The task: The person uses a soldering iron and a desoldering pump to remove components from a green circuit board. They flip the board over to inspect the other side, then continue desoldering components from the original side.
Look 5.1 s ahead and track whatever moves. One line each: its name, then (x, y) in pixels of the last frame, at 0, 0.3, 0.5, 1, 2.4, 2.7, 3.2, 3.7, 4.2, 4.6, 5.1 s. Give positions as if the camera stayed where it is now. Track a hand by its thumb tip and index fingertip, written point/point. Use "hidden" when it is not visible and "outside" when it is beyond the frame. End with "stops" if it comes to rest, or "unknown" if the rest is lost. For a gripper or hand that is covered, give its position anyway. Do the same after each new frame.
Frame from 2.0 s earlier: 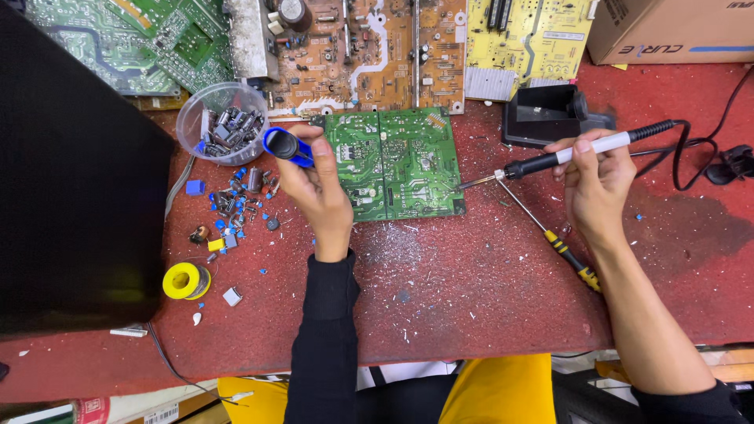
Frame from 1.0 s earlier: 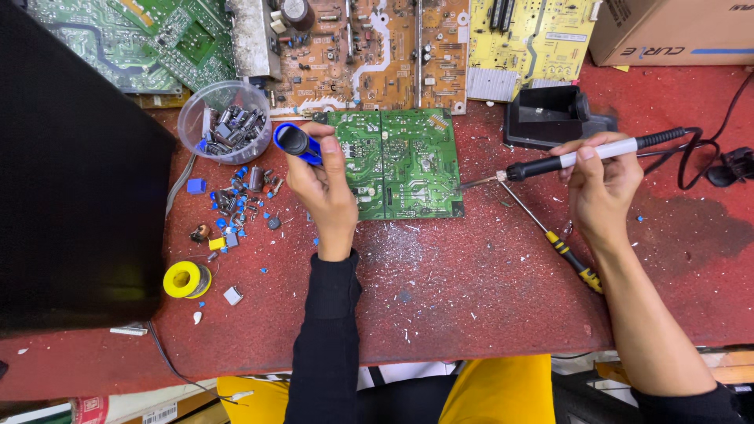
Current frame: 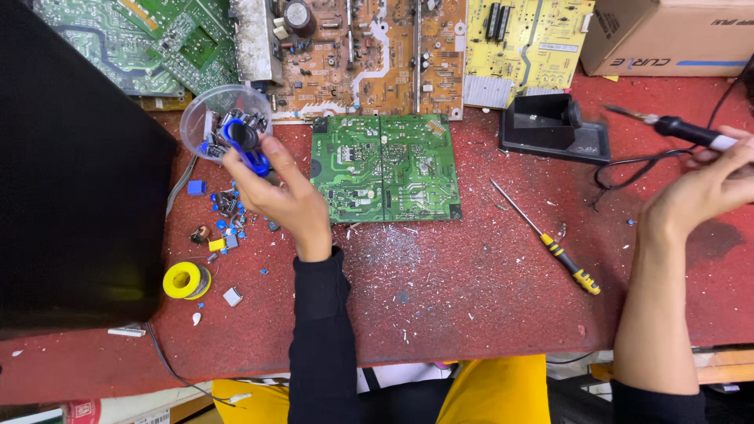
green circuit board with brown component side: (384, 168) (384, 168) (384, 168) (384, 169) (379, 168) (394, 154) (406, 153) (405, 157) (406, 162) (397, 173) (396, 172)
black and white soldering iron: (705, 137) (671, 127) (642, 115) (627, 105) stops
blue and silver desoldering pump: (250, 151) (250, 152) (284, 181) (291, 197) stops
yellow and black screwdriver: (545, 238) (545, 238) (545, 238) (545, 238) (503, 226) (509, 248) (506, 260) (517, 259) (547, 240) (529, 207) (538, 196)
left hand: (263, 145)/(253, 147) (273, 139)/(241, 139) (304, 153)/(255, 138) (390, 238)/(385, 177) (390, 196)/(369, 185) (401, 173)/(379, 172) (422, 180)/(395, 176) (417, 185)/(389, 180) (416, 193)/(389, 181) (396, 204)/(372, 186) (398, 206)/(376, 187)
right hand: outside/(721, 135) (687, 119)/(710, 116) (655, 116)/(665, 106) (622, 129)/(643, 117) (500, 252)/(502, 238) (503, 264)/(515, 272) (502, 279)/(496, 256) (513, 283)/(510, 260) (521, 264)/(541, 265) (495, 237)/(518, 230) (504, 222)/(524, 215)

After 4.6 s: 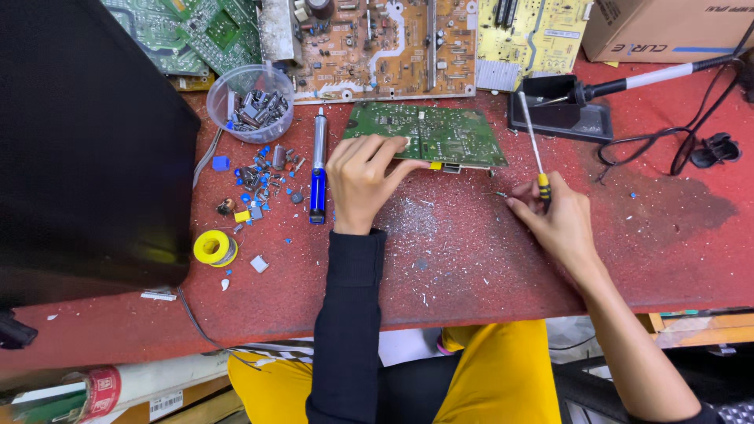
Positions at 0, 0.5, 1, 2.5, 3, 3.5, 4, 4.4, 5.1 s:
green circuit board with brown component side: (425, 135) (424, 136) (420, 139) (418, 139) (419, 140) (433, 134) (440, 121) (392, 94) (366, 115)
yellow and black screwdriver: (542, 178) (550, 167) (591, 126) (546, 77) (618, 112) (581, 195) (578, 196) (579, 195) (580, 201)
left hand: (426, 163)/(405, 145) (428, 166)/(407, 147) (430, 165)/(402, 153) (426, 168)/(399, 155) (431, 171)/(400, 158) (438, 166)/(420, 155) (423, 158)/(407, 146) (347, 141)/(340, 137) (295, 143)/(301, 148)
right hand: (512, 204)/(534, 197) (520, 191)/(540, 182) (540, 138)/(572, 145) (470, 99)/(516, 93) (562, 110)/(592, 127) (557, 206)/(562, 193) (557, 208)/(561, 194) (560, 207)/(565, 194) (560, 214)/(564, 199)

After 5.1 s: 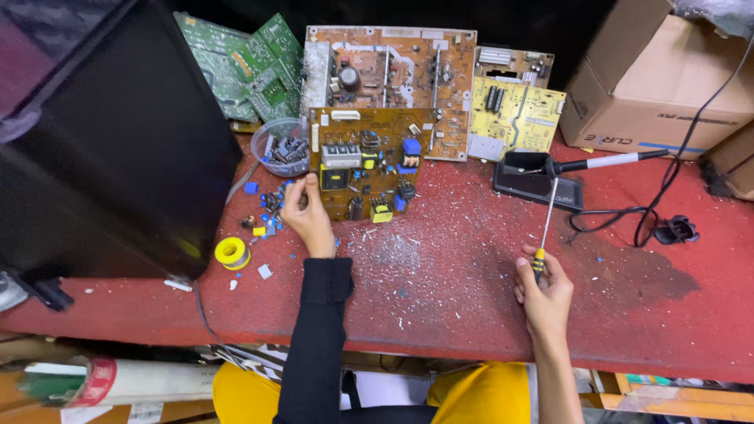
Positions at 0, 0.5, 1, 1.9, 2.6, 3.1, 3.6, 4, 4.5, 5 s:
green circuit board with brown component side: (369, 163) (395, 160) (388, 162) (403, 163) (403, 161) (398, 161) (397, 161) (425, 189) (426, 175) (438, 198)
yellow and black screwdriver: (540, 253) (537, 248) (537, 248) (481, 167) (463, 184) (469, 183) (497, 172) (490, 185) (526, 178) (522, 170)
left hand: (311, 176)/(315, 180) (342, 174)/(350, 175) (337, 182)/(348, 182) (342, 174)/(353, 185) (342, 176)/(352, 188) (339, 177)/(349, 191) (339, 177)/(347, 193) (354, 178)/(362, 196) (378, 184)/(373, 177) (378, 212)/(394, 199)
right hand: (520, 261)/(525, 249) (516, 258)/(522, 246) (525, 257)/(528, 239) (484, 180)/(485, 165) (471, 196)/(469, 183) (477, 197)/(474, 186) (469, 191)/(485, 191) (465, 194)/(475, 187) (478, 185)/(505, 189) (484, 192)/(507, 187)

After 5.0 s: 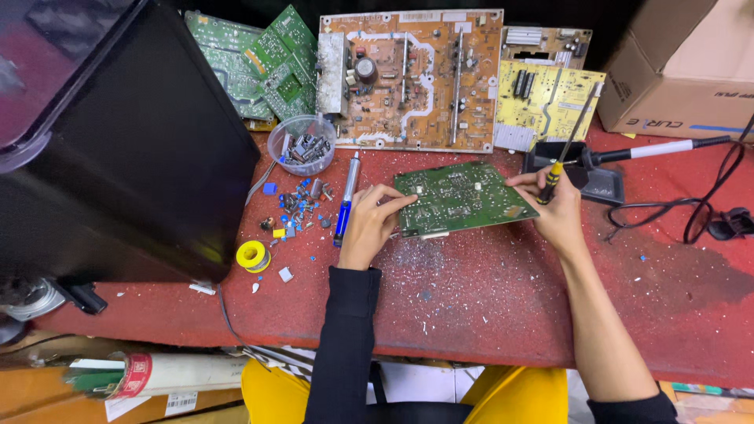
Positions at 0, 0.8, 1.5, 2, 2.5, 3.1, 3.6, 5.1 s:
green circuit board with brown component side: (463, 198) (447, 211) stops
black and white soldering iron: (637, 152) (637, 152) (637, 152) (644, 148) (660, 162) (583, 188) (543, 202) (533, 203)
blue and silver desoldering pump: (348, 199) (348, 199) (348, 199) (348, 199) (348, 199) (349, 198) (340, 190) (333, 195)
yellow and black screwdriver: (557, 167) (500, 184) (522, 233) stops
left hand: (399, 214)/(415, 201) (385, 225)/(406, 215) (385, 206)/(391, 198) (365, 202)/(375, 187) (361, 201)/(367, 184) (362, 214)/(337, 203) (350, 189)/(310, 181) (325, 198)/(304, 185)
right hand: (513, 191)/(539, 184) (486, 210)/(506, 206) (588, 216)/(594, 206) (652, 136)/(661, 136) (706, 163)/(684, 161) (592, 177)/(586, 182) (550, 187)/(544, 192) (539, 191)/(536, 198)

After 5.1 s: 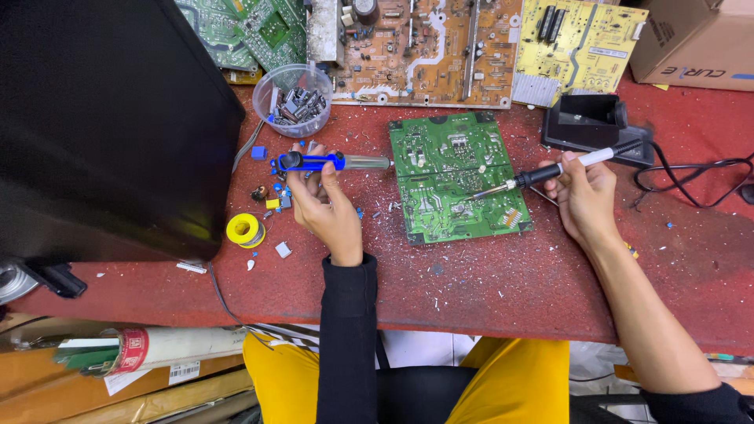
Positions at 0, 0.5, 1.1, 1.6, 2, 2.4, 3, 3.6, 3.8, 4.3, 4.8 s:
blue and silver desoldering pump: (335, 163) (314, 176) (326, 202) (319, 205) (322, 202) (329, 195) (334, 179) (335, 177) (335, 177) (338, 172) (334, 171)
left hand: (325, 166)/(298, 150) (292, 177)/(273, 164) (241, 213)/(291, 212) (274, 187)/(278, 190) (288, 182)/(271, 197) (301, 178)/(285, 186) (330, 164)/(315, 143) (333, 165)/(327, 149) (333, 165)/(325, 147) (344, 163)/(323, 141) (344, 162)/(327, 151)

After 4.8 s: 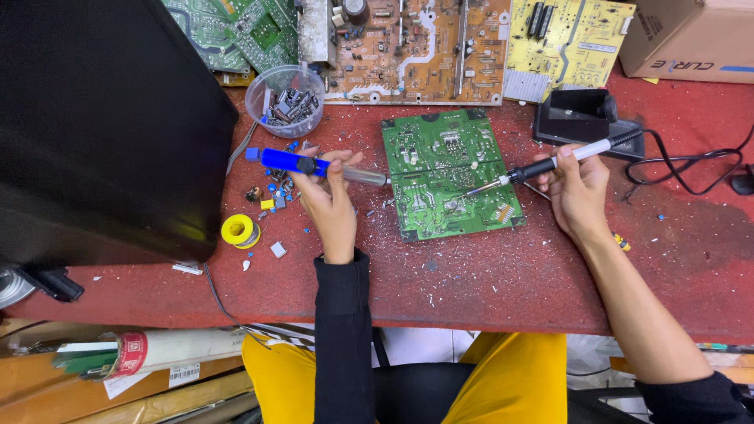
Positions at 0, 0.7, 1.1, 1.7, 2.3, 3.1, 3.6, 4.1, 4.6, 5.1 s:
blue and silver desoldering pump: (325, 168) (346, 169) (354, 171) (365, 171) (374, 172) (392, 175) (400, 176) (427, 157) (327, 187) (332, 204)
left hand: (335, 160)/(318, 149) (343, 167)/(339, 153) (356, 169)/(348, 154) (369, 173)/(360, 156) (382, 175)/(372, 157) (398, 178)/(391, 167) (408, 177)/(400, 168) (443, 159)/(433, 147) (310, 175)/(312, 171) (275, 205)/(321, 198)
right hand: (563, 149)/(557, 150) (561, 148)/(554, 150) (561, 148)/(551, 151) (563, 148)/(556, 149) (563, 150)/(556, 150) (580, 145)/(578, 148) (575, 145)/(575, 149) (578, 146)/(572, 146) (569, 150)/(561, 151) (571, 149)/(563, 150)

